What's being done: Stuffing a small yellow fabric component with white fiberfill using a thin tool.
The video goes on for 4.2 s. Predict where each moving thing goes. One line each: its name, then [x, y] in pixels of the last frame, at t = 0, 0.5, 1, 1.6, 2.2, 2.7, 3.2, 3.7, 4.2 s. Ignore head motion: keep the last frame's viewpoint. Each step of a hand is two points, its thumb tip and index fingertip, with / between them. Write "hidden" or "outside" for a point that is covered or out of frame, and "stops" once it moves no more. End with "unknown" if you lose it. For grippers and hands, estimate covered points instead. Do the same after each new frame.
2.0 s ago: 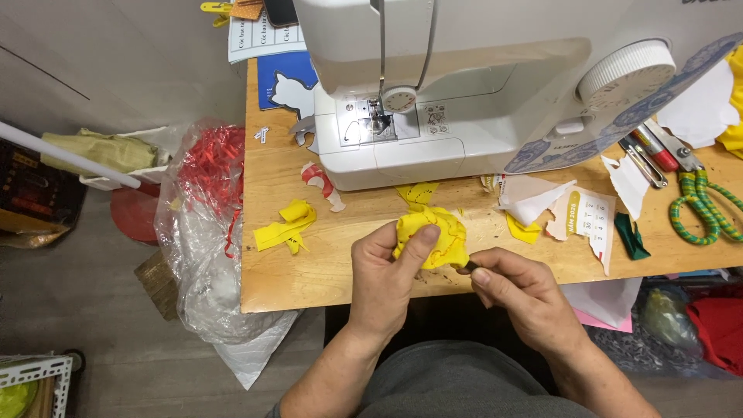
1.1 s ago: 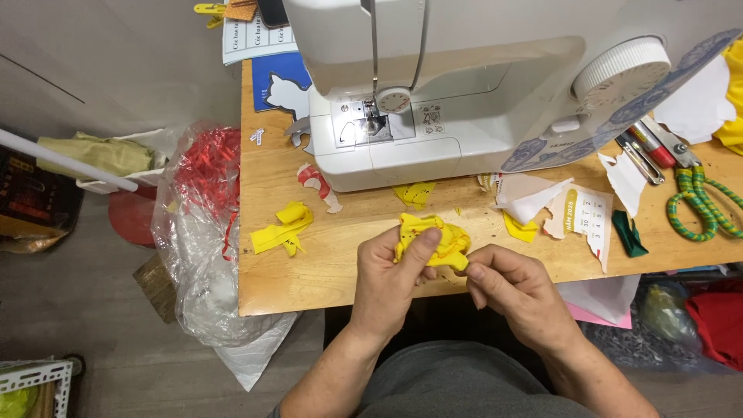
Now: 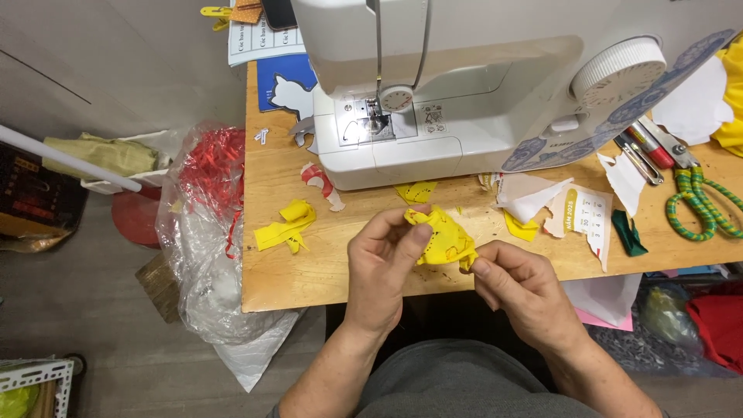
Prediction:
stitched yellow fabric shape: [443, 238] [450, 240] [445, 228] [440, 236] [441, 235] [446, 240] [442, 244] [427, 236] [421, 241]
black tweezers: hidden hidden hidden hidden hidden hidden hidden [469, 264] [571, 238]
left hand: [425, 230]/[428, 210] [448, 240]/[454, 228] [421, 239]/[424, 215] [416, 228]/[417, 208] [424, 231]/[415, 207] [437, 236]/[428, 220] [425, 227]/[417, 231] [403, 219]/[406, 222] [388, 213]/[393, 211]
right hand: [478, 265]/[473, 282] [467, 270]/[475, 292] [489, 253]/[480, 264] [476, 264]/[470, 278] [475, 273]/[462, 283] [476, 273]/[468, 285] [481, 271]/[474, 283] [478, 270]/[473, 282] [529, 286]/[534, 279]

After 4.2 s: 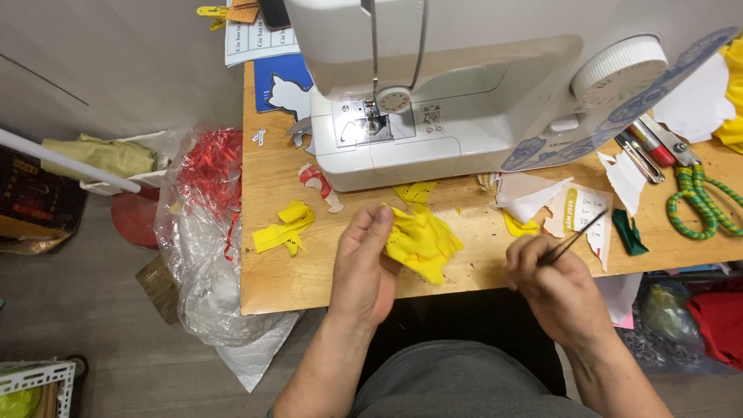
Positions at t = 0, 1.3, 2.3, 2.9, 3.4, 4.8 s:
stitched yellow fabric shape: [420, 243] [435, 252] [439, 266] [448, 273] [446, 262] [443, 254]
black tweezers: [571, 239] [488, 225] [477, 209] [473, 200] [463, 196] [472, 201]
left hand: [387, 215]/[392, 213] [429, 262]/[412, 228] [420, 236]/[422, 235] [409, 244]/[417, 249] [427, 250]/[422, 245] [428, 275]/[418, 241]
right hand: [529, 287]/[534, 280] [457, 254]/[472, 210] [450, 239]/[455, 233] [452, 224]/[453, 234] [450, 220]/[454, 236] [457, 245]/[455, 221]

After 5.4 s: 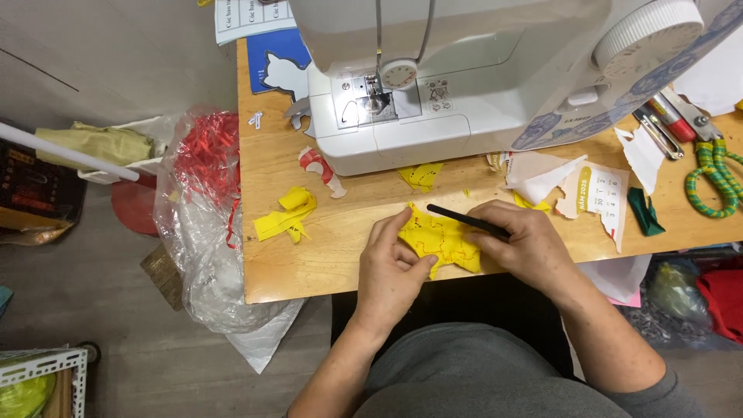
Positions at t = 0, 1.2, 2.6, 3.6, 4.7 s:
stitched yellow fabric shape: [441, 240] [451, 239] [464, 239] [472, 241] [463, 251]
black tweezers: [469, 221] [486, 221] [519, 205] [532, 200] [532, 200]
left hand: [428, 260]/[404, 212] [432, 257]/[427, 225] [457, 232]/[457, 211] [473, 253]/[463, 214] [463, 242]/[443, 211]
right hand: [465, 240]/[460, 224] [477, 238]/[480, 218] [534, 220]/[537, 208] [476, 250]/[481, 226] [501, 228]/[500, 228]

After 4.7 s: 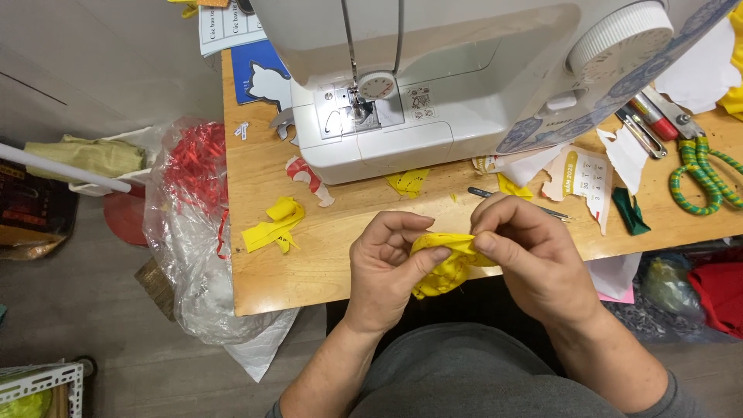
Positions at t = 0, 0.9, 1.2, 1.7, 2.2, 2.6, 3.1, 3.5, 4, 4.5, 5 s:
stitched yellow fabric shape: [447, 260] [437, 262] [424, 250] [429, 241] [430, 241] [431, 279] [451, 262] [447, 259] [440, 254] [434, 247] [437, 248]
left hand: [447, 251]/[427, 220] [448, 260]/[436, 209] [410, 255]/[408, 212] [410, 281]/[421, 266] [419, 268]/[423, 267] [419, 253]/[425, 250] [445, 268]/[442, 268] [450, 266]/[437, 257] [427, 251]/[427, 252] [438, 258]/[418, 256] [432, 256]/[430, 249]
right hand: [483, 236]/[483, 236] [452, 223]/[460, 213] [448, 229]/[452, 222] [451, 251]/[445, 226] [439, 269]/[434, 259] [444, 268]/[443, 258] [453, 262]/[454, 250] [450, 261]/[451, 250] [443, 255]/[447, 248] [451, 248]/[455, 243] [438, 261]/[445, 256]

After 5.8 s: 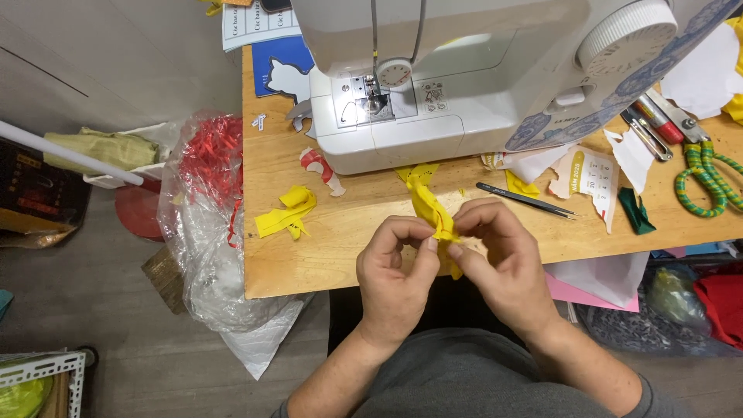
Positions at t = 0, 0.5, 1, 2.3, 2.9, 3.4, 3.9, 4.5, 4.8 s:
stitched yellow fabric shape: [438, 223] [440, 235] [448, 247] [420, 216] [447, 187] [401, 194] [384, 212] [388, 208] [400, 204]
yellow fabric scrap strips: [287, 214] [287, 214] [287, 214] [287, 214] [418, 201] [497, 172] stops
left hand: [433, 240]/[431, 235] [435, 239]/[426, 225] [433, 245]/[442, 242] [369, 224]/[365, 217] [413, 209]/[426, 203] [221, 247]/[225, 247] [252, 246]/[242, 245] [227, 270]/[227, 249] [228, 285]/[180, 260]
right hand: [449, 247]/[461, 229] [451, 239]/[467, 222] [461, 230]/[454, 237] [433, 212]/[433, 194] [472, 193]/[477, 170] [421, 193]/[422, 177] [395, 200]/[398, 182] [406, 202]/[405, 184] [415, 195]/[416, 181]

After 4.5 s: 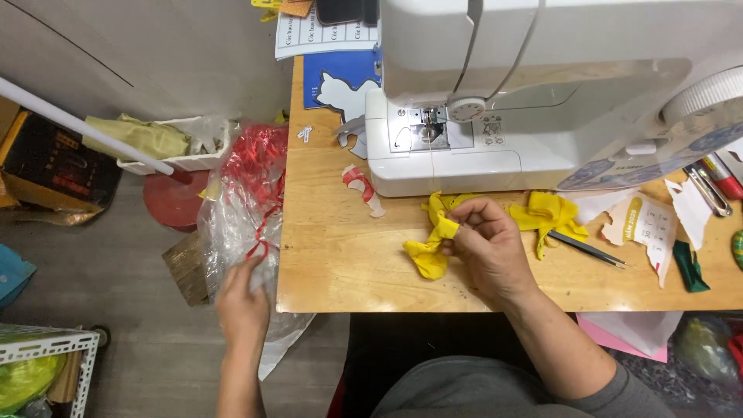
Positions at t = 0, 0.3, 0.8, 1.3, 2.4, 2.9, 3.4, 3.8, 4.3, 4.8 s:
stitched yellow fabric shape: [434, 238] [449, 236] [468, 221] [479, 210] [475, 223] [473, 221] [476, 220] [470, 216] [479, 213] [481, 222]
white fiberfill clump: hidden [280, 287] [472, 284] [459, 252] [455, 277] [463, 268] [460, 274] [465, 265] [464, 257] [441, 231]
left hand: [259, 277]/[261, 256] [273, 303]/[231, 273] [458, 289]/[454, 245] [464, 262]/[454, 247] [481, 267]/[463, 249] [462, 261]/[463, 252] [483, 256]/[465, 228] [472, 248]/[467, 235] [473, 235]/[463, 226] [449, 228]/[450, 215]
right hand: [453, 234]/[454, 216] [465, 229]/[469, 216] [465, 265]/[479, 235] [482, 242]/[495, 239] [490, 258]/[499, 244] [490, 253]/[501, 240] [488, 248]/[497, 238] [489, 240]/[486, 236] [491, 236]/[483, 233] [463, 260]/[454, 260]

